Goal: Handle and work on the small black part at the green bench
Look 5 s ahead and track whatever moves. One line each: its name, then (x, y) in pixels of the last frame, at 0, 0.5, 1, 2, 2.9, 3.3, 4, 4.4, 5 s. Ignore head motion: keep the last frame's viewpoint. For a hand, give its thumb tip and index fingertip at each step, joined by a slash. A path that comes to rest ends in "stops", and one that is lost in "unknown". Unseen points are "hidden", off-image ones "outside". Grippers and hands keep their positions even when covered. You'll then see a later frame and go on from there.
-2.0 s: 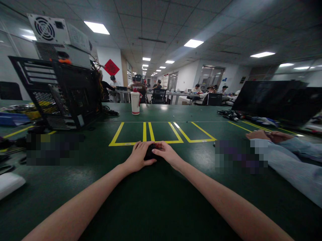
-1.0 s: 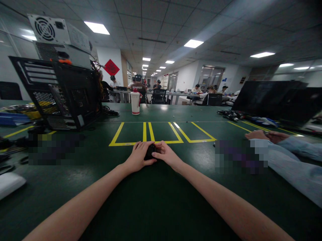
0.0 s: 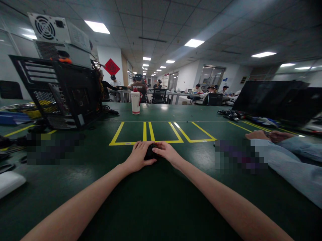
right hand: (154, 150)/(154, 145) (154, 149)/(156, 148) (153, 155)/(155, 147) (154, 149)/(154, 145) (153, 156)/(156, 147) (154, 150)/(155, 145) (155, 149)/(154, 145) (155, 152)/(155, 147) (154, 154)/(154, 147)

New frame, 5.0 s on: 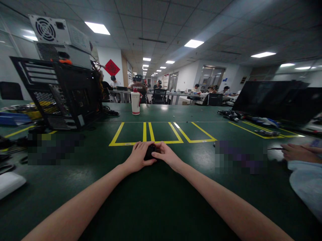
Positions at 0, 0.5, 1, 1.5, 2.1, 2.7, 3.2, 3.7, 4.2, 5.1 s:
right hand: (154, 154)/(154, 147) (154, 156)/(155, 147) (154, 152)/(154, 145) (155, 150)/(154, 146) (154, 150)/(155, 146) (156, 148)/(155, 147) (155, 153)/(156, 148) (154, 156)/(156, 147) (154, 156)/(155, 147) (155, 149)/(154, 145)

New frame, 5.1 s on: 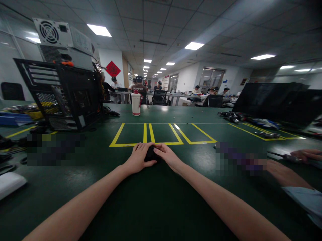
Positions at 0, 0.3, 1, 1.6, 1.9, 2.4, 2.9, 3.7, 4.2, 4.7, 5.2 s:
right hand: (156, 150)/(154, 146) (155, 159)/(155, 148) (155, 153)/(156, 148) (156, 151)/(155, 147) (155, 153)/(155, 147) (155, 152)/(154, 146) (155, 150)/(154, 147) (155, 156)/(155, 147) (156, 153)/(155, 146) (156, 152)/(155, 146) (156, 150)/(154, 146)

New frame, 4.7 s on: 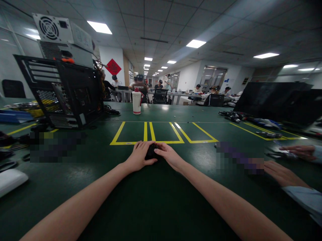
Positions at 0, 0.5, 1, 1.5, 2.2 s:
right hand: (156, 151)/(155, 145) (157, 148)/(155, 144) (157, 151)/(156, 145) (154, 150)/(153, 151) (156, 154)/(154, 152)

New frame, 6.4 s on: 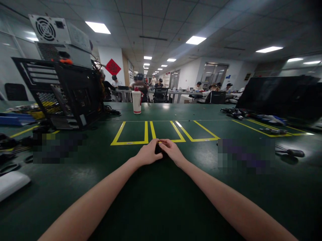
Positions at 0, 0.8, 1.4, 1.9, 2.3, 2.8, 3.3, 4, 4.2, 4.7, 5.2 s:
small black plastic part: (158, 149) (152, 154) stops
left hand: (162, 154)/(161, 142) (154, 162)/(156, 147) stops
right hand: (161, 144)/(159, 141) (155, 157)/(156, 150) (156, 155)/(154, 149) (155, 151)/(153, 147) (155, 151)/(154, 149) (155, 156)/(155, 149) (154, 155)/(154, 148) (155, 152)/(155, 149) stops

